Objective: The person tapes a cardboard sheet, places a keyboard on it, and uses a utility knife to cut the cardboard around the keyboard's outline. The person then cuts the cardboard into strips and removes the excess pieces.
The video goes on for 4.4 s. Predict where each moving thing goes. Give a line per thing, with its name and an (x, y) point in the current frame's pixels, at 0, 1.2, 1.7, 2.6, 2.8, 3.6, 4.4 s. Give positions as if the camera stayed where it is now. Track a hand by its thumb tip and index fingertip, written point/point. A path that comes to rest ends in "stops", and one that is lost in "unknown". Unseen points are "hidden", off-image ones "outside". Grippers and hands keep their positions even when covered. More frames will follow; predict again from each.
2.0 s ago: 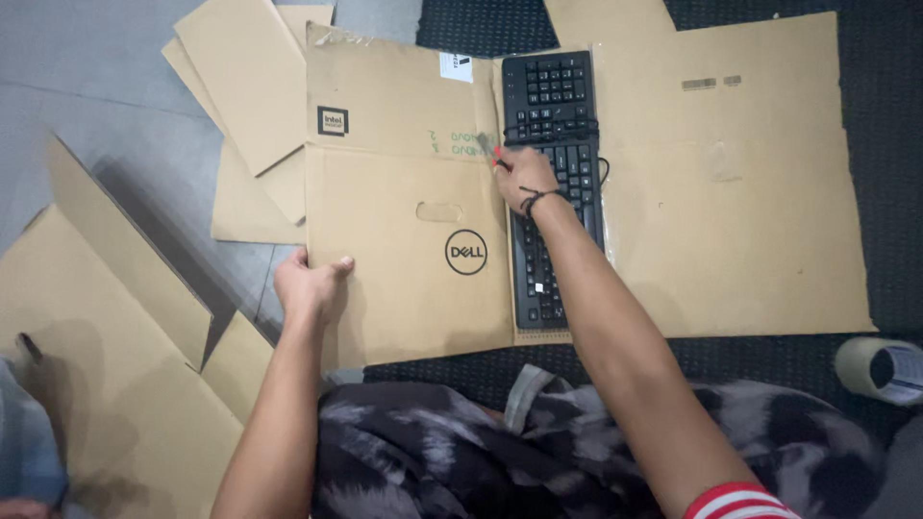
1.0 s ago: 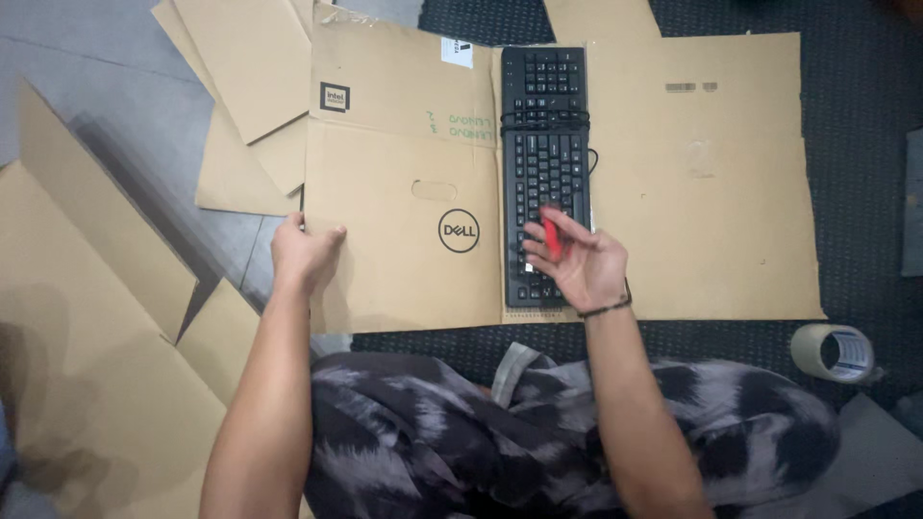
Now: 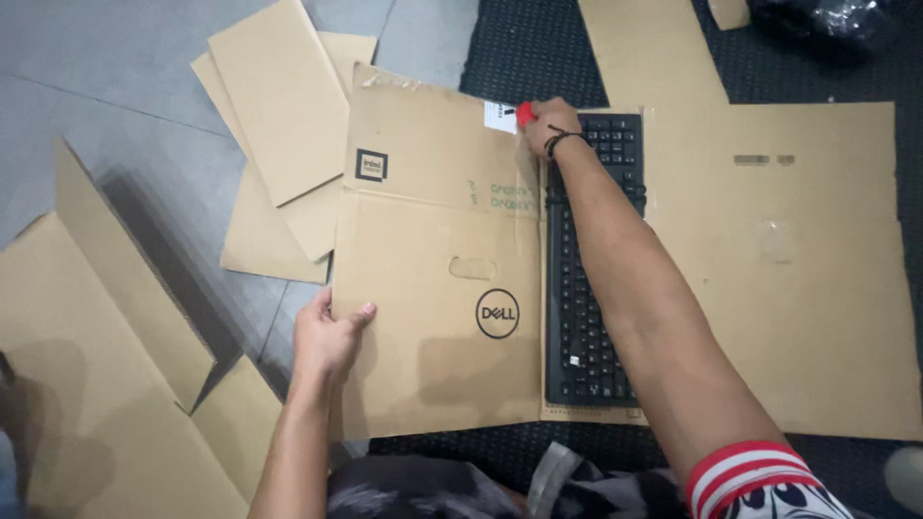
red utility knife: (525, 114) (520, 315) (516, 404) (767, 294) (771, 301) (701, 312) (693, 303)
large Dell cardboard sheet: (606, 259) (603, 265) (605, 277) (710, 260) (706, 250) (672, 263) (675, 279)
left hand: (371, 308)/(361, 287) (382, 294)/(362, 278) (387, 290)/(368, 276) (669, 317)/(653, 283) (598, 336)/(582, 293) (565, 324)/(545, 307) (524, 122)/(508, 106)
right hand: (515, 106)/(526, 98) (526, 329)/(527, 309) (520, 423)/(518, 395) (725, 323)/(739, 311) (720, 321)/(748, 312) (658, 331)/(691, 333) (668, 315)/(695, 302)

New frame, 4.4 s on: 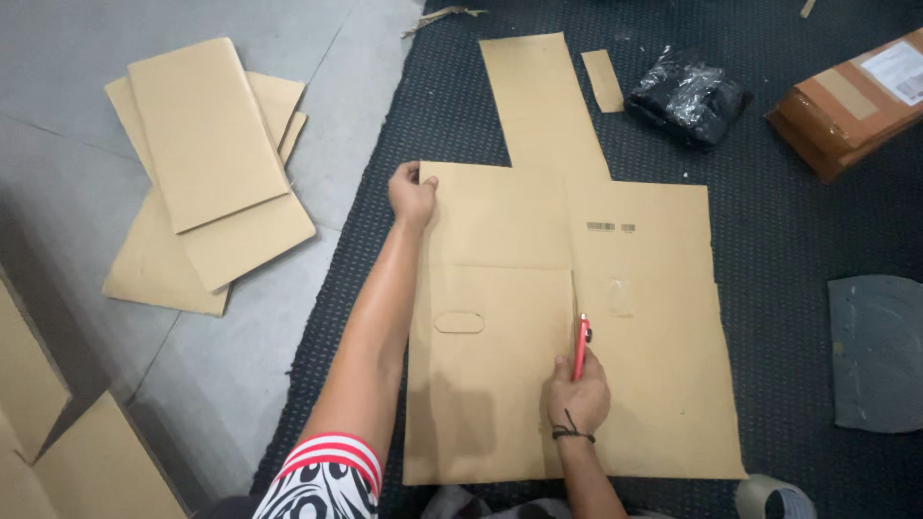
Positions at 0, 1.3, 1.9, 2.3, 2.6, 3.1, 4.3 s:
red utility knife: (581, 346) (591, 335) (665, 447) (653, 420) (567, 408) (523, 402) (515, 393)
left hand: (437, 172)/(423, 156) (492, 347)/(462, 304) (479, 362)/(444, 317) (470, 372)/(440, 326) (481, 374)/(456, 332) (479, 375)/(456, 335) (473, 378)/(452, 340)
right hand: (559, 357)/(583, 346) (585, 342)/(590, 340) (716, 460)/(678, 420) (629, 432)/(674, 399) (558, 431)/(559, 414) (522, 431)/(531, 398) (514, 418)/(520, 400)

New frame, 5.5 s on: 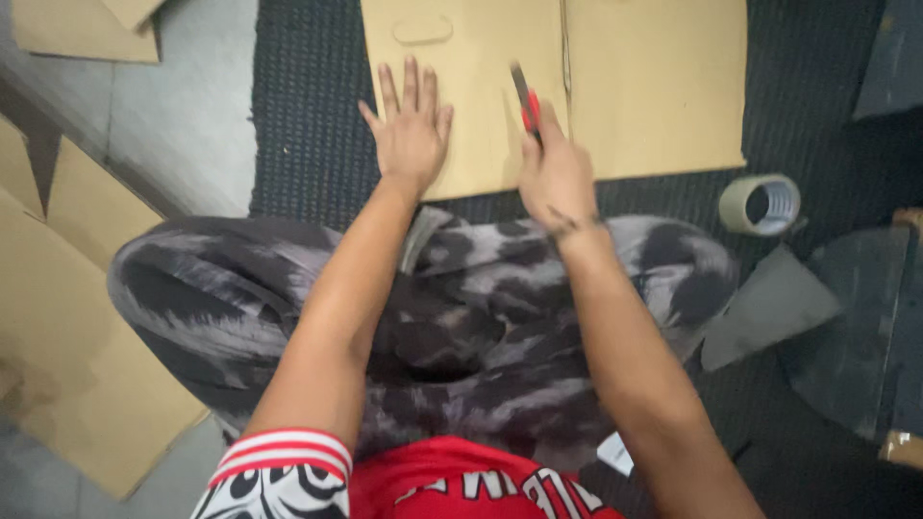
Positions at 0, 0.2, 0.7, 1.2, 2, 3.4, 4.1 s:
red utility knife: (528, 107) (487, 15) outside outside (500, 107) outside (490, 22)
right hand: (528, 143)/(539, 102) (485, 43)/outside outside (494, 16)/(496, 9) (505, 133)/(505, 110) outside (494, 50)/(495, 35)

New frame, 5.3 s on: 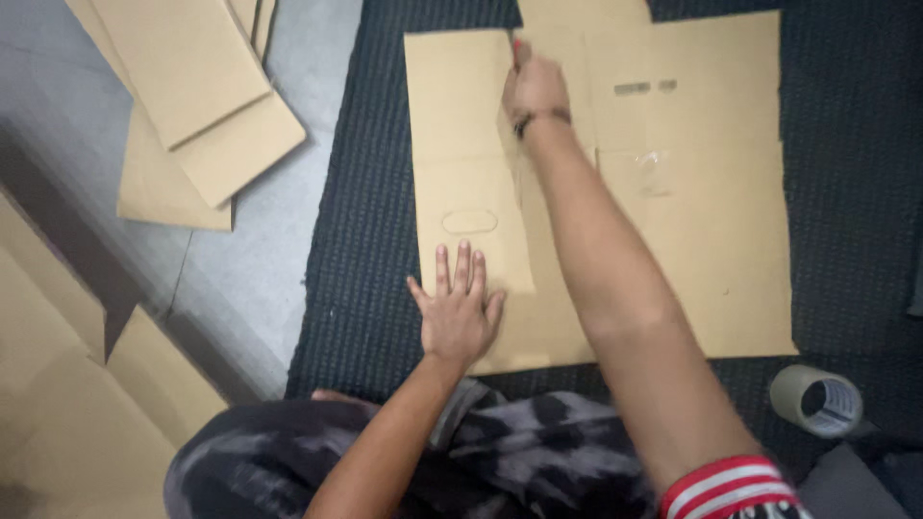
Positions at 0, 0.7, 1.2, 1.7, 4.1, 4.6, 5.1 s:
red utility knife: (516, 52) (529, 114) (581, 146) (522, 58) (553, 359) (565, 473) (660, 343)
large Dell cardboard sheet: (598, 187) (598, 187) (598, 187) (605, 204) hidden hidden (598, 260)
left hand: (501, 293)/(477, 252) (502, 291)/(477, 249) (517, 283)/(501, 266) (493, 43)/(487, 26) unknown
right hand: (510, 55)/(513, 37) (531, 128)/(533, 122) (581, 162)/(579, 180) (518, 80)/(530, 44) (553, 409)/(565, 357) outside/(577, 470) (635, 369)/(654, 352)

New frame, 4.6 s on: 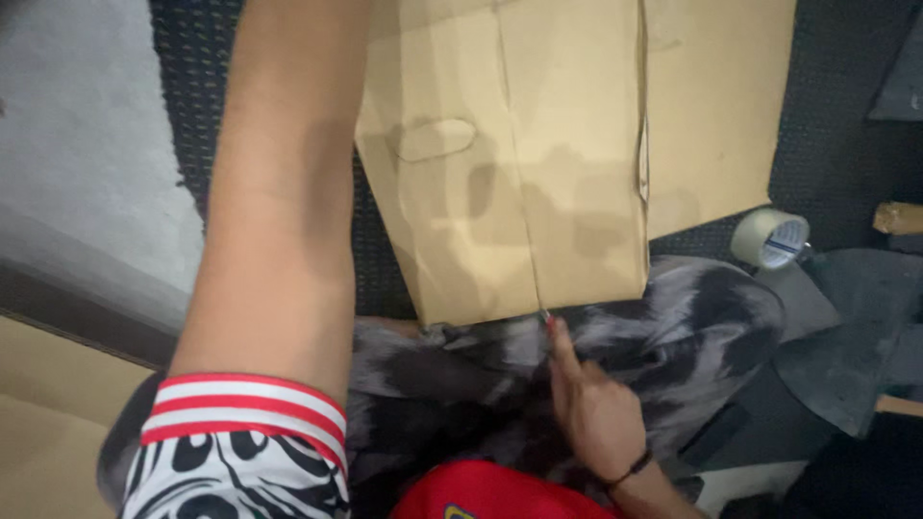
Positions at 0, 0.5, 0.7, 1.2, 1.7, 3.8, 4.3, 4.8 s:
red utility knife: (549, 326) (654, 177) (576, 146) (920, 65) (851, 92) hidden outside (606, 168)
large Dell cardboard sheet: hidden (579, 80) (580, 42) (557, 24) (557, 24) outside outside outside
long cardboard strip: (577, 101) (577, 101) (536, 88) (899, 13) outside outside stops
right hand: (556, 373)/(563, 321) (625, 211)/(643, 189) (544, 173)/(581, 166) (851, 94)/(879, 83) (802, 87)/(835, 118) unknown

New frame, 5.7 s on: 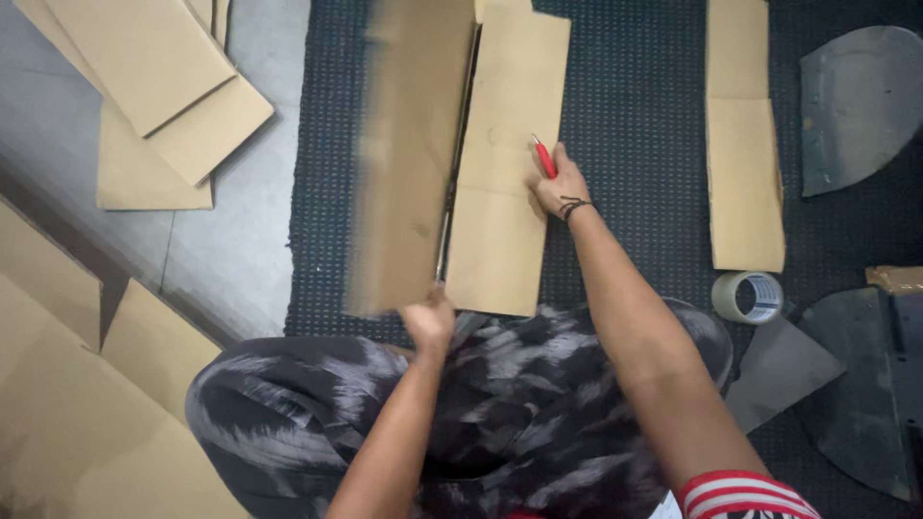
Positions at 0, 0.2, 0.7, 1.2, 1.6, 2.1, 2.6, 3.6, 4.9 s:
red utility knife: (544, 157) (546, 154) (531, 171) (532, 181) (554, 152) (467, 159) (455, 165) (452, 173) (407, 165)
large Dell cardboard sheet: (464, 166) (478, 170) (454, 183) (472, 188) (455, 185) (451, 181) (442, 197) (423, 193) (351, 183)
left hand: (434, 279)/(432, 274) (452, 289)/(447, 281) (449, 313)/(444, 308) (453, 295)/(441, 271) (464, 293)/(441, 285) (456, 298)/(446, 279) (453, 301)/(452, 305) (447, 291)/(441, 289) (172, 266)/(181, 257)
right hand: (520, 175)/(562, 137) (511, 177)/(563, 141) (493, 197)/(526, 148) (491, 202)/(536, 169) (512, 184)/(552, 160) (481, 167)/(470, 171) (467, 175)/(461, 161) (465, 184)/(457, 170) (406, 182)/(411, 161)

